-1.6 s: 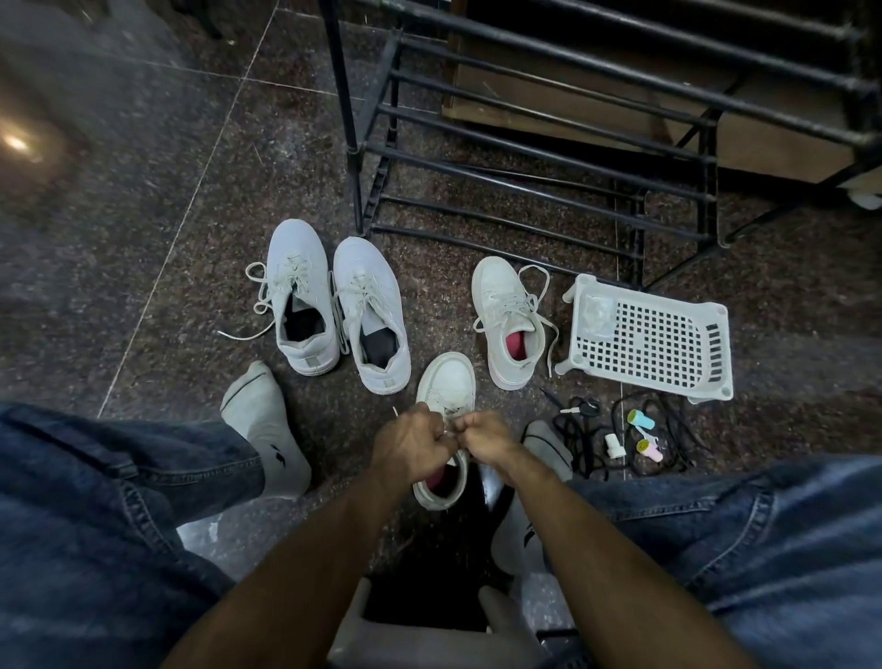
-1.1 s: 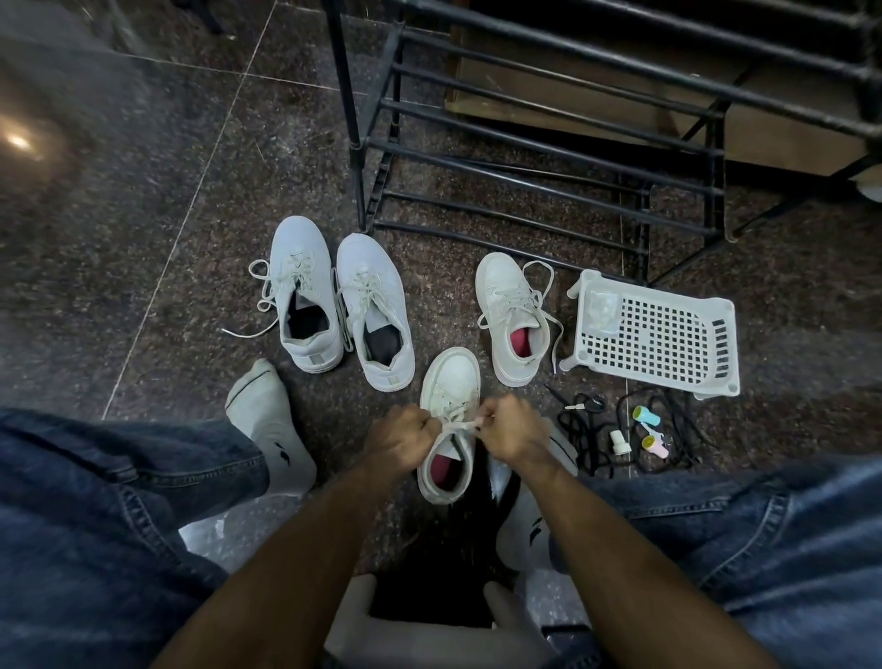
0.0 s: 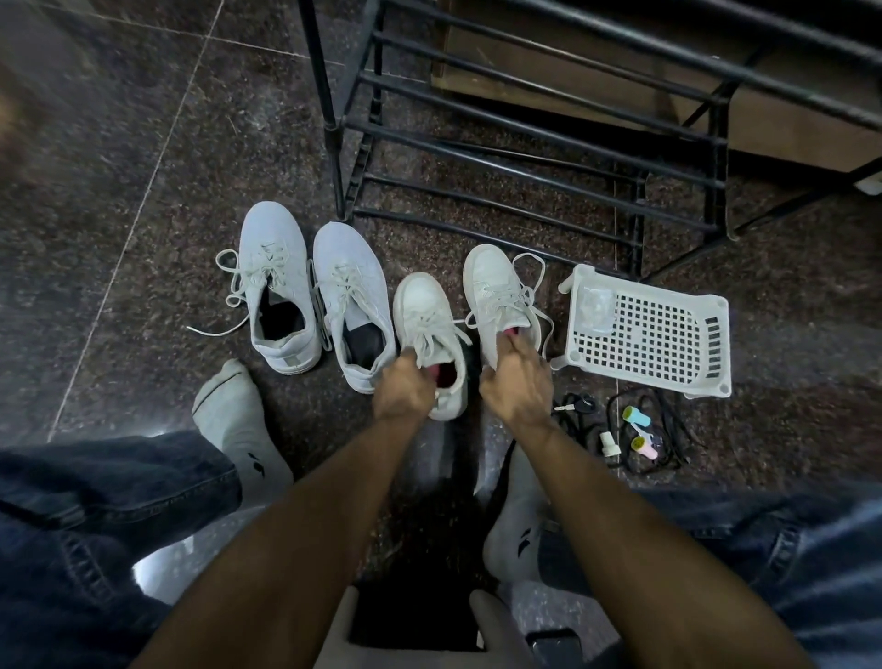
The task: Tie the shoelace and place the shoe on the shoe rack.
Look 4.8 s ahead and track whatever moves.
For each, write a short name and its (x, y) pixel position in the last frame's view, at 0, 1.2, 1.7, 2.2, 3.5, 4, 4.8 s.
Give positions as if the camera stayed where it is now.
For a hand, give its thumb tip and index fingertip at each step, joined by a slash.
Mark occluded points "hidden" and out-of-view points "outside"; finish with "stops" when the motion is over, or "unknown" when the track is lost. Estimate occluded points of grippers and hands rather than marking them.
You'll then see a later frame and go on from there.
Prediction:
off-white sneaker with red insole: (499, 312) (473, 445) (480, 455) (482, 482) (478, 473) (478, 467) (473, 443)
left hand: (423, 368)/(415, 364) (437, 450)/(439, 453) (409, 413)/(404, 417) (513, 392)/(525, 431) (494, 388)/(503, 391) (471, 367)/(478, 379) (452, 452)/(458, 441)
right hand: (489, 368)/(501, 338) (501, 463)/(507, 456) (514, 461)/(529, 473) (513, 368)/(514, 400) (529, 359)/(513, 379) (525, 364)/(529, 388) (504, 452)/(497, 432)

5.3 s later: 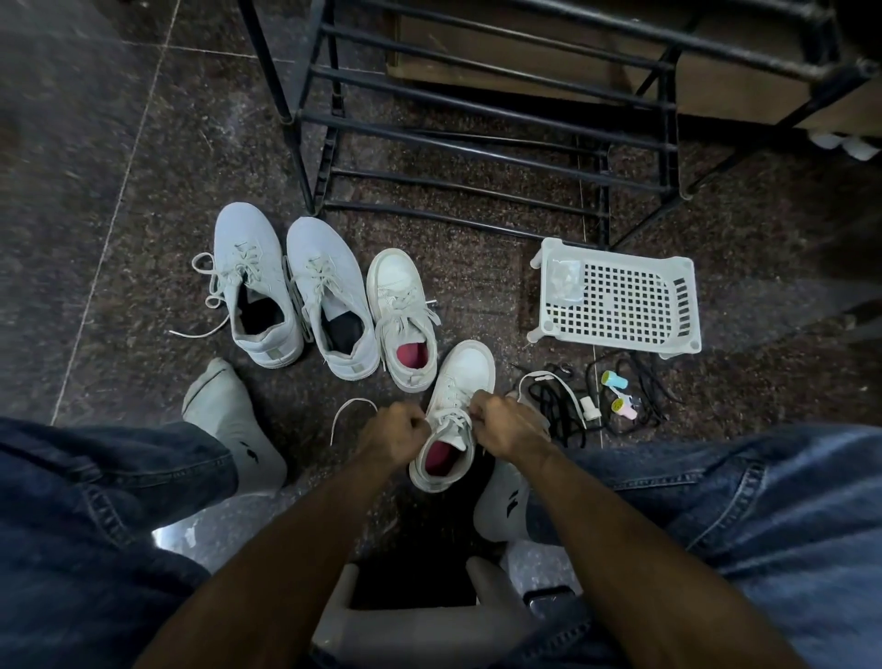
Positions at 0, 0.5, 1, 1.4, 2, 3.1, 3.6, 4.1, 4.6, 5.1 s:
left hand: (423, 423)/(424, 426) (403, 415)/(400, 431) (436, 379)/(439, 360) (461, 420)/(467, 384) (455, 397)/(462, 406) (437, 433)/(441, 425) (441, 423)/(443, 420) (432, 424)/(438, 418) (428, 420)/(416, 423) (411, 400)/(418, 384)
right hand: (478, 419)/(477, 414) (496, 432)/(492, 436) (483, 361)/(483, 376) (509, 363)/(509, 375) (470, 412)/(458, 404) (446, 422)/(446, 422) (445, 430)/(439, 431) (455, 426)/(447, 421) (487, 415)/(479, 419) (438, 448)/(433, 444)

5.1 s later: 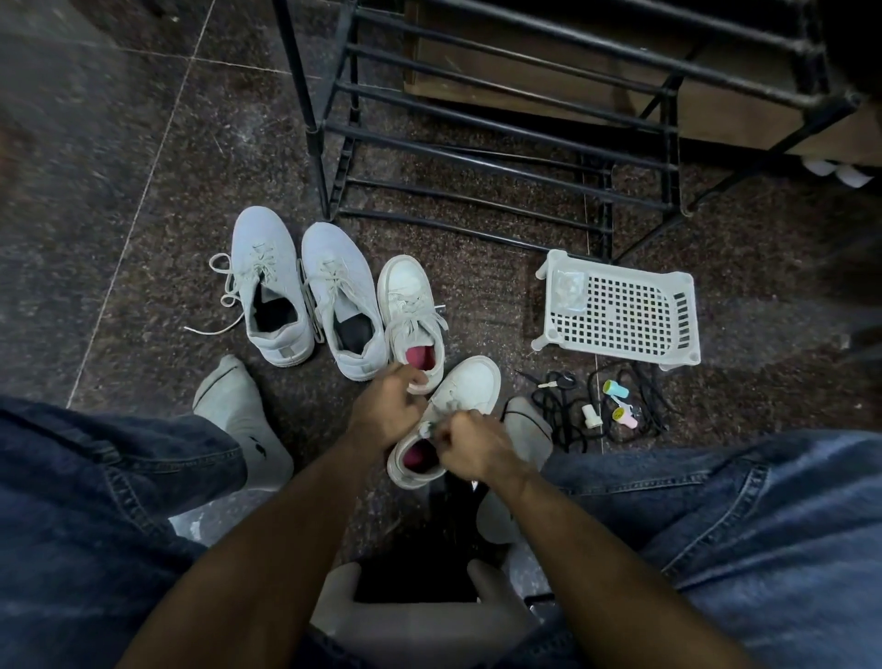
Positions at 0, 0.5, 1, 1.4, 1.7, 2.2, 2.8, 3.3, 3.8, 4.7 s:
off-white sneaker with red insole: (446, 418) (463, 400) (480, 324) stops
white sneaker with black insole: (343, 301) (343, 301) (343, 301) (344, 298) (351, 329) (373, 412) (374, 413) (375, 417) (373, 426) (370, 436)
left hand: (420, 400)/(426, 385) (418, 393)/(427, 367) (435, 376)/(440, 371) (367, 367)/(373, 338) (364, 401)/(364, 393) (352, 438)/(348, 415) (361, 430)/(358, 435) (317, 439)/(304, 446) (355, 368)/(357, 390) (432, 372)/(428, 396)
right hand: (445, 447)/(439, 444) (426, 453)/(437, 443) (479, 371)/(478, 367) (412, 369)/(401, 357) (379, 393)/(366, 373) (401, 436)/(392, 436) (400, 409)/(397, 407) (437, 405)/(434, 400) (389, 373)/(390, 382) (397, 393)/(394, 422)

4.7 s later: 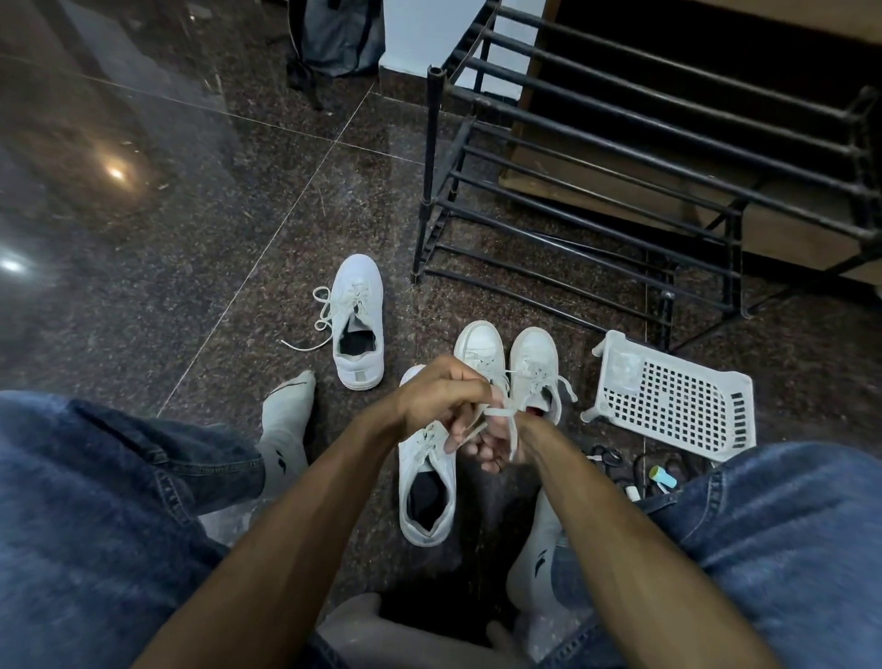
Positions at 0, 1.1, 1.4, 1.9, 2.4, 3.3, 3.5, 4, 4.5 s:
left hand: (506, 397)/(496, 421) (452, 389)/(443, 404) (456, 383)/(457, 343) (371, 372)/(375, 350) (392, 442)/(400, 420) (392, 410)/(395, 418) (406, 396)/(418, 395) (460, 456)/(460, 441) (439, 427)/(451, 437)
right hand: (459, 424)/(452, 448) (473, 359)/(461, 380) (469, 367)/(462, 388) (503, 393)/(495, 396) (494, 437)/(497, 413) (456, 439)/(458, 452) (453, 406)/(453, 414) (477, 392)/(472, 396) (465, 437)/(453, 431)

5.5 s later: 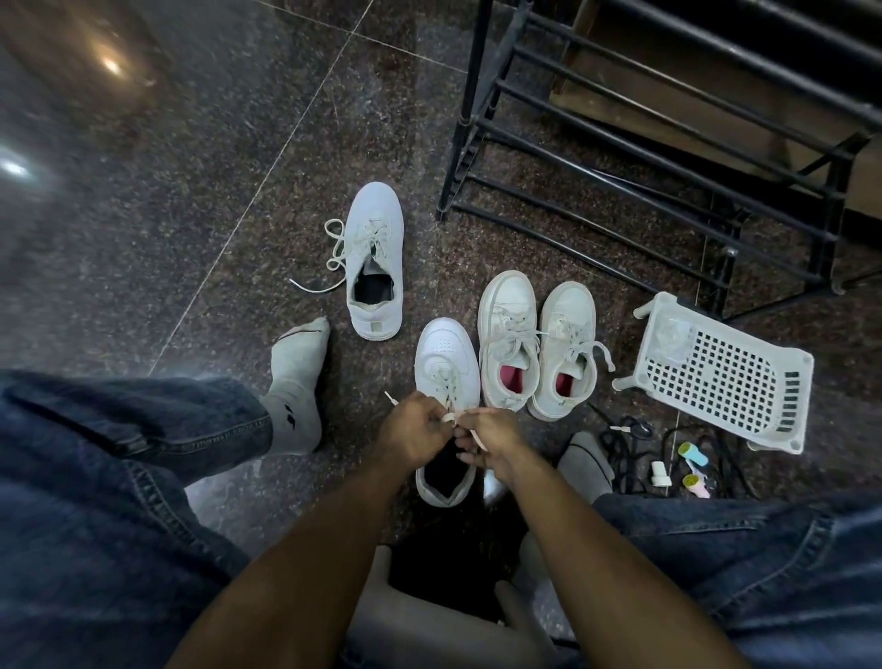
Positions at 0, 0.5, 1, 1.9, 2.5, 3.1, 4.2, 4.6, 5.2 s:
white sneaker with black insole: (446, 410) (448, 410) (449, 410) (451, 417) (448, 418) (443, 350) (458, 303) stops
white sneaker with black insole: (373, 261) (373, 261) (373, 261) (373, 261) (373, 261) (372, 256) (409, 424) (408, 423) (409, 434)
left hand: (445, 426)/(442, 427) (447, 417)/(449, 419) (444, 411)/(443, 406) (452, 417)/(444, 433) (424, 415)/(423, 425) (385, 327)/(381, 301) (402, 431)/(404, 452) (407, 433)/(397, 441) (371, 283)/(393, 293)
right hand: (459, 422)/(454, 419) (453, 423)/(448, 418) (456, 430)/(448, 427) (456, 425)/(448, 421) (502, 433)/(492, 420) (442, 437)/(436, 423) (429, 460)/(435, 450) (424, 440)/(421, 433) (473, 330)/(478, 348)

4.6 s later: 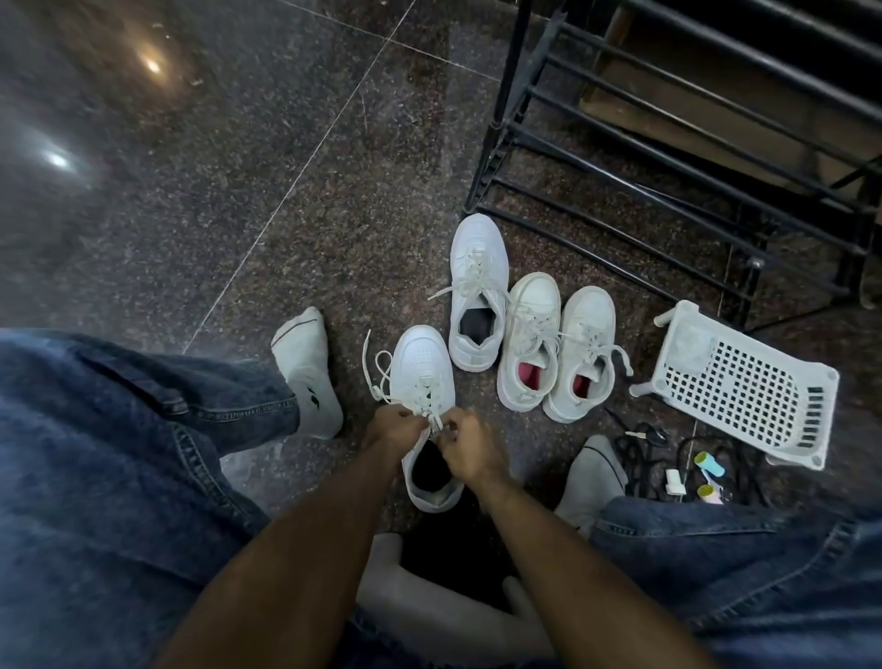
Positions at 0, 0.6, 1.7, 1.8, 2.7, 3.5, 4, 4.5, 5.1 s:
white sneaker with black insole: (426, 415) (428, 424) (428, 420) (430, 422) (439, 444) (439, 450) (437, 447) (435, 437) (434, 434)
left hand: (424, 425)/(415, 431) (400, 275)/(420, 285) (387, 424)/(370, 414) (403, 416)/(395, 420) (517, 332)/(522, 367) (586, 362)/(571, 394) (515, 216)/(543, 291) (473, 337)/(471, 347) (434, 329)/(449, 329)
right hand: (441, 432)/(438, 425) (496, 324)/(500, 341) (489, 441)/(488, 445) (483, 445)/(483, 453) (508, 322)/(523, 352) (530, 354)/(512, 372) (524, 351)/(502, 334) (520, 318)/(510, 338) (531, 336)/(534, 352)

